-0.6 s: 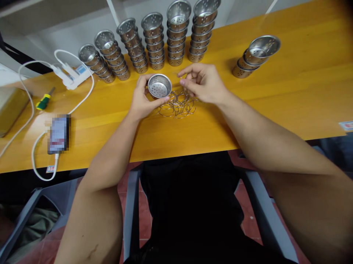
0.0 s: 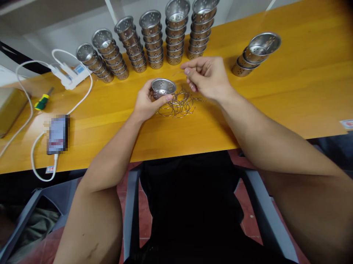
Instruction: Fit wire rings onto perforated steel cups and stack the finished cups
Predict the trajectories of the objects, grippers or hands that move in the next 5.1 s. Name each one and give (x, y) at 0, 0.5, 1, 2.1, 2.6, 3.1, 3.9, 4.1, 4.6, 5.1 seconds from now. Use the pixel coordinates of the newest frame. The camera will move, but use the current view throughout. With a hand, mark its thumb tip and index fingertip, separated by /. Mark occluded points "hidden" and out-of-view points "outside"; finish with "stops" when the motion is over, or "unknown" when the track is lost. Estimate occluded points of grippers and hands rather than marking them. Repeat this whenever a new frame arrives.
perforated steel cup: (163, 89) (167, 92) (167, 92) (168, 93) (169, 95) (165, 96) (168, 97) (168, 98) (168, 98) (163, 91)
thin wire ring: (184, 75) (174, 81) (172, 82) (168, 82) (163, 84) (162, 88) (163, 88) (163, 88) (162, 88) (167, 85)
left hand: (167, 103)/(163, 82) (170, 108)/(166, 85) (171, 107)/(167, 85) (173, 107)/(169, 84) (182, 108)/(170, 88) (177, 101)/(170, 95) (178, 110)/(171, 93) (177, 111)/(171, 93) (176, 111)/(172, 93) (173, 104)/(166, 84)
right hand: (173, 70)/(180, 72) (166, 79)/(173, 83) (167, 81)/(173, 82) (163, 81)/(172, 81) (161, 82)/(169, 84) (167, 90)/(171, 92) (163, 100)/(176, 93) (166, 101)/(174, 96) (172, 103)/(174, 97) (171, 97)/(171, 83)

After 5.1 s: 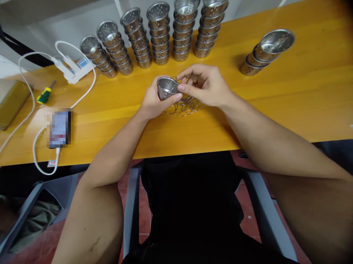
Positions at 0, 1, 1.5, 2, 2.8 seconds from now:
perforated steel cup: (168, 88) (168, 88) (249, 26) (287, 30) (278, 29)
left hand: (177, 101)/(171, 80) (176, 106)/(169, 77) (177, 102)/(167, 72) (174, 98)/(168, 76) (174, 98)/(169, 76)
right hand: (177, 94)/(176, 79) (171, 101)/(171, 90) (226, 51)/(246, 10) (266, 31)/(286, 20) outside

